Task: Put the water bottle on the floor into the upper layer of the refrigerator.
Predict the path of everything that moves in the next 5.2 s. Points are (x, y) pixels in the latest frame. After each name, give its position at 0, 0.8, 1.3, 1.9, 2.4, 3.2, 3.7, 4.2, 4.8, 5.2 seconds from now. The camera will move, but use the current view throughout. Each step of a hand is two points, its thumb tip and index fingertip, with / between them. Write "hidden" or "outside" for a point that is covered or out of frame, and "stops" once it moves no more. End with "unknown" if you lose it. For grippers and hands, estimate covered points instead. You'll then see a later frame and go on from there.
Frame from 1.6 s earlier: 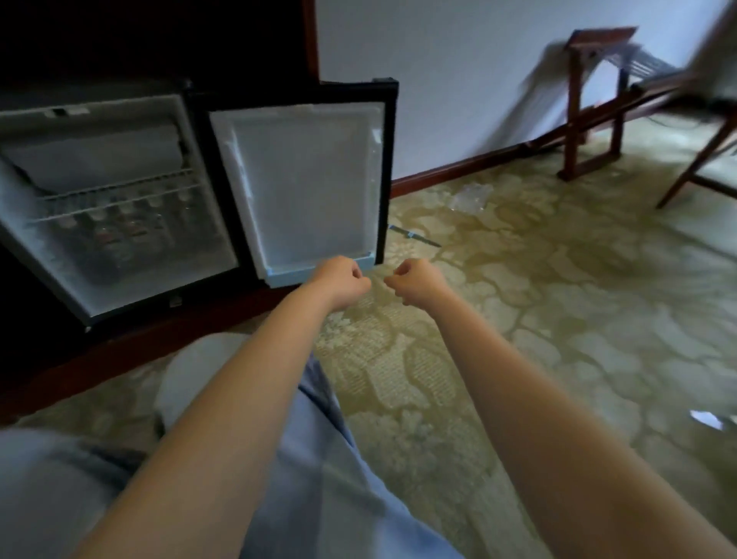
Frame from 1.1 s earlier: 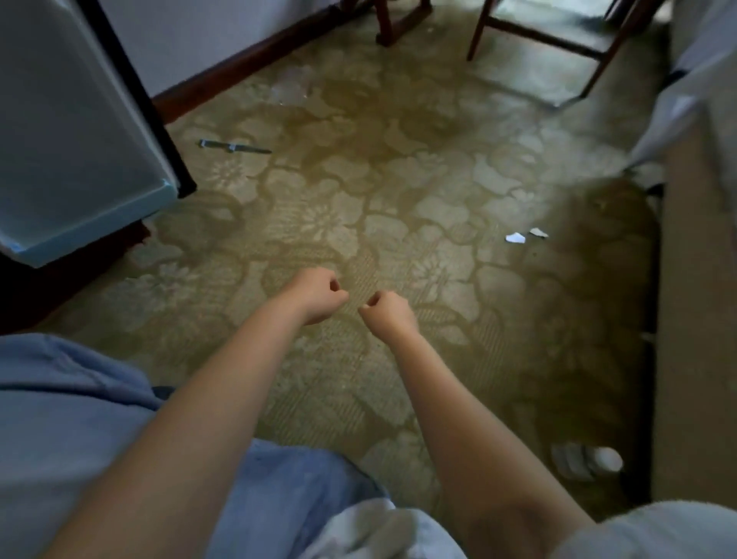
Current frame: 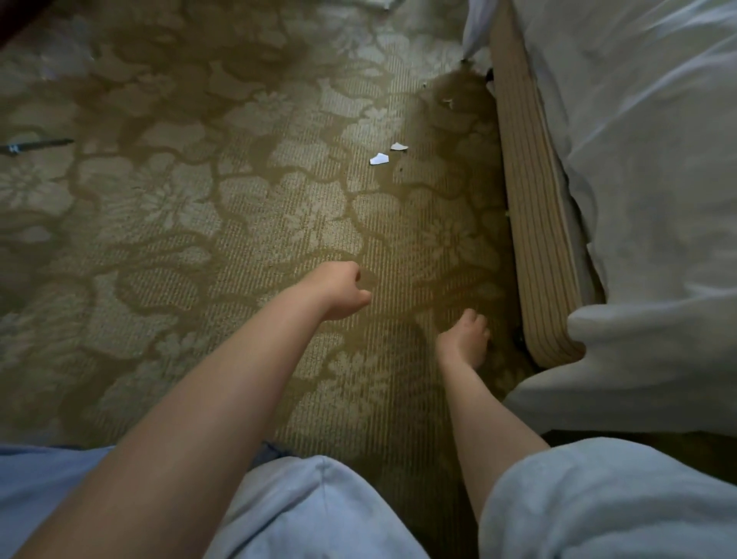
clear water bottle with white cap: hidden (185, 282) outside hidden hidden hidden hidden outside hidden hidden
left hand: (369, 289)/(357, 270) (209, 295)/(177, 256) outside outside unknown
right hand: (450, 332)/(466, 312) (225, 237)/(239, 220) outside unknown

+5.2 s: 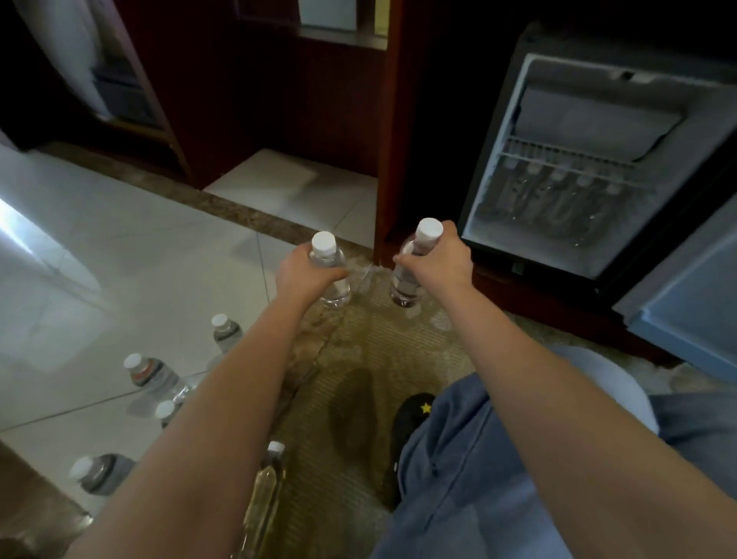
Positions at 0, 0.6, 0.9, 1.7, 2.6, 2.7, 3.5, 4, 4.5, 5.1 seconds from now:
clear water bottle with white cap: (415, 263) (577, 199) (609, 188) (567, 115) (538, 105) stops
clear water bottle with white cap: (329, 270) (477, 184) (512, 166) (496, 156) (483, 161) (482, 163) (486, 163) (535, 146) (565, 109) (571, 107)
left hand: (348, 269)/(320, 251) (495, 189)/(468, 158) (529, 170)/(501, 147) (507, 160)/(486, 148) (491, 167)/(472, 155) (491, 169)/(470, 157) (494, 163)/(478, 160) (558, 140)/(532, 131) (530, 146)/(487, 130) (526, 156)/(484, 135)
right hand: (397, 251)/(430, 232) (559, 183)/(597, 168) (593, 178)/(625, 171) (550, 116)/(577, 98) (520, 121)/(540, 111) (518, 125)/(537, 114) (532, 149)/(545, 128) (511, 182)/(527, 163) (539, 140)/(556, 134) (545, 126)/(561, 124)

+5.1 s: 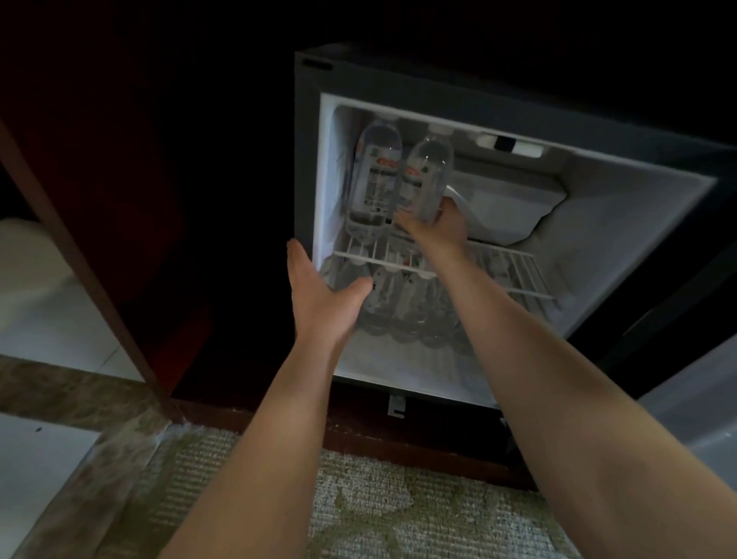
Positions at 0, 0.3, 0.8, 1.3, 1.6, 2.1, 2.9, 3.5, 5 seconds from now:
left hand: (365, 270)/(290, 233) (362, 272)/(293, 233) (338, 257)/(283, 245) (336, 279)/(316, 291) (197, 364)/(198, 360) unknown
right hand: (392, 209)/(415, 203) (396, 208)/(420, 200) (396, 208)/(424, 207) (417, 310)/(409, 324) (330, 388)/(337, 413) unknown

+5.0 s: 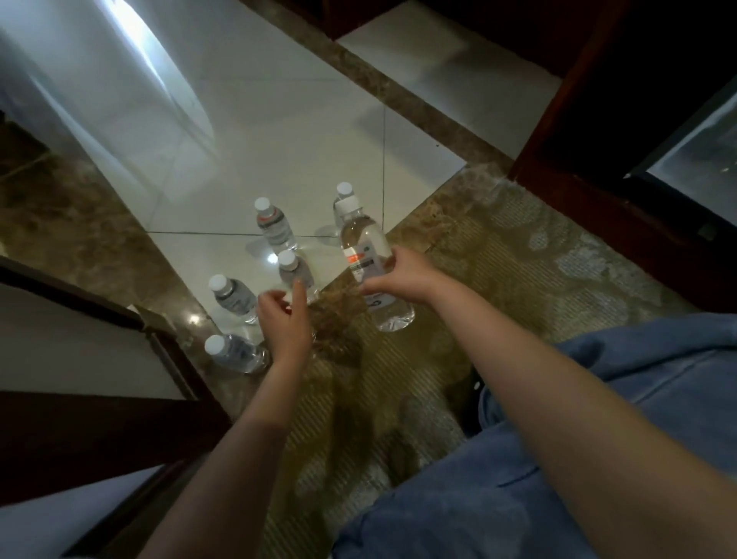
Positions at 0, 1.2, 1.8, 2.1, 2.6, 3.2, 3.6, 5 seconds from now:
clear water bottle with white cap: (372, 265) (400, 260) (565, 174) outside outside outside outside outside
clear water bottle with white cap: hidden (301, 328) (411, 219) (541, 127) outside outside outside outside
left hand: (297, 280)/(289, 293) (319, 327)/(292, 329) (438, 226)/(398, 205) (583, 141)/(531, 115) outside outside outside outside
right hand: (357, 290)/(364, 269) (385, 282)/(397, 257) (521, 204)/(545, 166) (678, 150)/(733, 107) outside outside outside outside

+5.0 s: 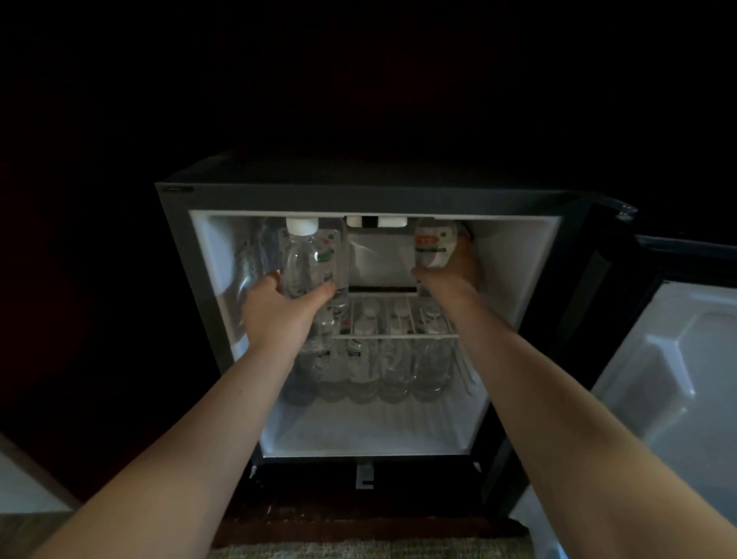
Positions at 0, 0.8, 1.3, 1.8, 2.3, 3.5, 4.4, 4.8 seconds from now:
clear water bottle with white cap: (435, 256) (455, 260) stops
clear water bottle with white cap: (307, 282) (312, 285) (318, 286) (345, 328) (415, 305) (379, 261) (369, 265) (369, 265)
left hand: (334, 281)/(312, 277) (338, 283)/(311, 279) (351, 284)/(312, 278) (379, 308)/(334, 308) (384, 315)/(366, 322) (354, 353)/(351, 331) (346, 347)/(350, 339) (308, 383)/(303, 401)
right hand: (417, 266)/(453, 234) (437, 283)/(482, 272) (434, 288)/(457, 283) (356, 387)/(354, 337) (386, 323)/(393, 316) (357, 303)/(378, 272) (369, 297)/(390, 276) (362, 347)/(363, 348)

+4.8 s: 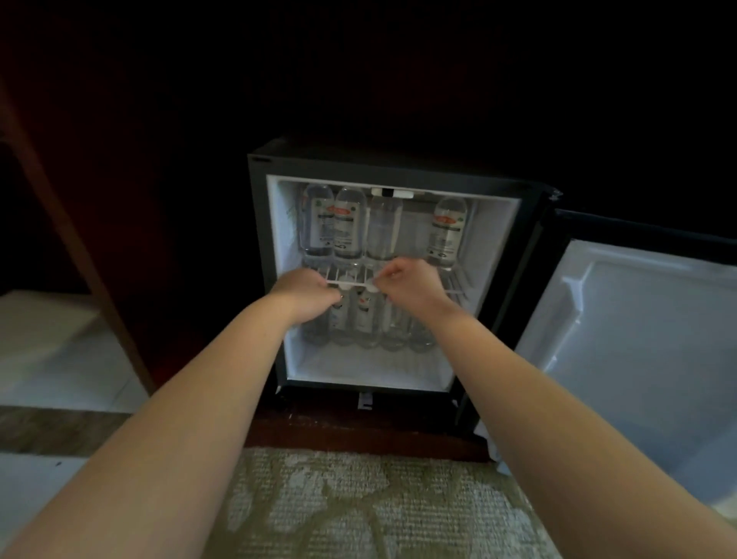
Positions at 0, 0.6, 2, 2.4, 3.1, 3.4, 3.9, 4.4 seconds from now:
left hand: (338, 296)/(334, 309) (132, 415)/(122, 424) outside outside outside unknown
right hand: (375, 280)/(375, 282) (161, 455)/(190, 449) outside outside outside unknown

